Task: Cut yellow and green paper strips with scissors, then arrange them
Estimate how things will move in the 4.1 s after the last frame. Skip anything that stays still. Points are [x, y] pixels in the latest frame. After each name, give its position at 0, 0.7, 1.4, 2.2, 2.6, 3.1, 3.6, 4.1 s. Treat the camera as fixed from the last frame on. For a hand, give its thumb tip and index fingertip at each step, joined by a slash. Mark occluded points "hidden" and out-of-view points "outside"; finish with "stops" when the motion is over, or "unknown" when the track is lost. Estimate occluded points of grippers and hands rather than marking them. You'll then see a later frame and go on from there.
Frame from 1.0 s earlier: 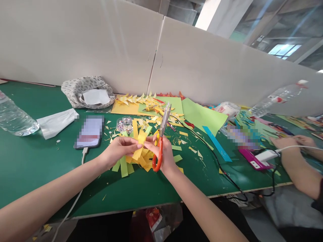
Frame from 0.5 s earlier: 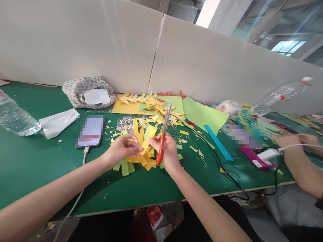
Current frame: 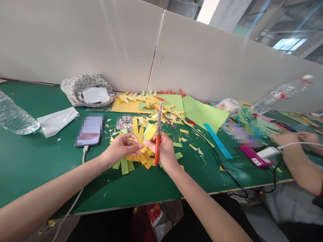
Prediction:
scissors with red and yellow handles: [158, 136] [159, 136] [160, 136] [175, 130] [176, 129] [175, 130] [163, 135] [151, 144]
yellow paper strip: [148, 138] [147, 139] [148, 139] [150, 138] [151, 140] [150, 145] [142, 145] [138, 144]
left hand: [145, 147]/[137, 144] [143, 149]/[138, 143] [143, 150]/[136, 144] [140, 143]/[134, 138] [140, 145]/[134, 141] [143, 147]/[141, 144] [143, 144]/[141, 145] [139, 137]/[138, 137]
right hand: [145, 143]/[154, 139] [145, 145]/[154, 139] [146, 144]/[154, 140] [161, 132]/[170, 131] [163, 131]/[170, 132] [161, 133]/[168, 132] [148, 142]/[156, 139] [140, 153]/[147, 147]

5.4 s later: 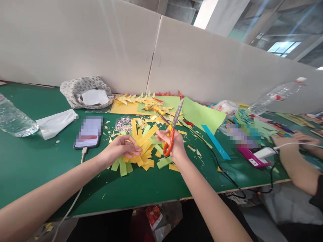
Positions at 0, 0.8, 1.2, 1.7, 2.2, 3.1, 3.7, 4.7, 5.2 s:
scissors with red and yellow handles: [172, 130] [157, 137] [154, 140] [146, 144] stops
yellow paper strip: [146, 137] [141, 142] [140, 144] [130, 130] [130, 132] stops
left hand: [140, 147]/[136, 146] [141, 146]/[139, 146] [141, 146]/[139, 145] [131, 132]/[128, 134] [131, 134]/[130, 136] stops
right hand: [158, 132]/[166, 133] [144, 147]/[152, 142] [143, 150]/[150, 144] [139, 151]/[152, 144] [139, 151]/[153, 145] [141, 151]/[155, 146] [142, 151]/[156, 146] stops

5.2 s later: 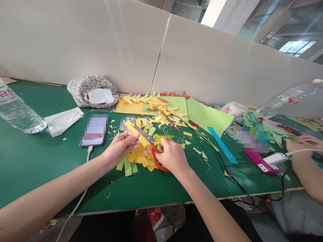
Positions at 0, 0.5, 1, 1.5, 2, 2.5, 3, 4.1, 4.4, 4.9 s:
scissors with red and yellow handles: [153, 144] [154, 143] [153, 145] [153, 144] [153, 144] [153, 144] [153, 145] [165, 137] [168, 137] [160, 140]
yellow paper strip: [137, 133] [136, 132] [136, 133] [136, 133] [136, 133] [136, 133] [136, 133] [148, 156] [145, 139] [140, 135]
left hand: [138, 135]/[137, 137] [137, 134]/[136, 136] [137, 135]/[136, 137] [137, 134]/[136, 136] [138, 135]/[137, 137] [137, 135]/[137, 136] [138, 136]/[137, 137] [151, 158]/[147, 157] [142, 139]/[141, 139] [142, 139]/[140, 139]
right hand: [148, 149]/[161, 149] [148, 150]/[160, 141] [147, 151]/[160, 145] [147, 151]/[160, 147] [147, 151]/[160, 146] [148, 151]/[161, 148] [148, 150]/[161, 148] [152, 146]/[159, 142] [155, 146]/[161, 142] [151, 146]/[157, 142]

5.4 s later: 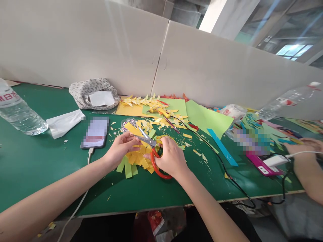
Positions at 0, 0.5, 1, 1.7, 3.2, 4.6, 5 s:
scissors with red and yellow handles: [154, 147] [154, 146] [155, 147] [164, 140] [174, 139] [191, 136] [191, 136]
yellow paper strip: [135, 133] [135, 134] [136, 135] [137, 137] [149, 151] hidden hidden
bunch of yellow paper strips: [139, 157] [139, 157] [139, 157] [139, 157] [139, 157] hidden [141, 119]
left hand: [140, 139]/[140, 138] [140, 139]/[139, 139] [141, 139]/[139, 139] [142, 140]/[141, 139] [149, 152]/[150, 144] unknown
right hand: [149, 152]/[160, 146] [149, 152]/[160, 146] [150, 152]/[161, 148] [154, 144]/[162, 148] [157, 143]/[165, 142] [167, 145]/[164, 138] [174, 140]/[171, 134]

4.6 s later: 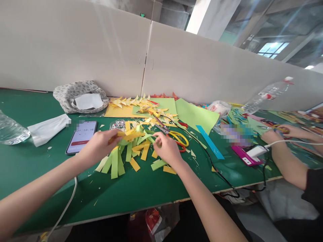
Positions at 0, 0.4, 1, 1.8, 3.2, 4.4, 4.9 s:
bunch of yellow paper strips: hidden [125, 120] [129, 147] stops
light green paper strip: hidden hidden hidden [148, 128] [140, 138] [139, 136] [141, 135]
right hand: [155, 144]/[152, 138] [162, 139]/[159, 133] [157, 136]/[157, 130] [149, 127]/[152, 127] [149, 130]/[154, 128] [131, 139]/[143, 121] [132, 139]/[143, 123]

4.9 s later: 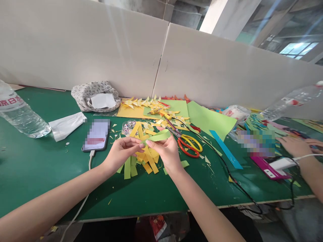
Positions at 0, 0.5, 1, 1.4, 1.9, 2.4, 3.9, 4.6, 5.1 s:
scissors with red and yellow handles: [182, 138] [182, 138] [182, 138] [182, 138] [182, 138] [182, 138] [160, 138] [148, 149] [148, 149]
light green paper strip: [156, 138] [157, 138] [153, 141] [154, 142] [155, 142] [148, 143] [149, 142] [125, 126] [127, 126]
left hand: [144, 145]/[143, 144] [143, 145]/[142, 143] [144, 146]/[141, 146] [144, 147]/[141, 147] [145, 150]/[143, 150] [148, 154]/[144, 156] [149, 155]/[147, 156] [136, 138]/[135, 139] [137, 139]/[135, 141]
right hand: [149, 141]/[158, 126] [148, 141]/[158, 125] [163, 132]/[170, 122] [166, 131]/[170, 124] [156, 140]/[161, 126] [158, 138]/[159, 131] [152, 146]/[159, 142] [142, 157]/[153, 147] [142, 157]/[152, 148]

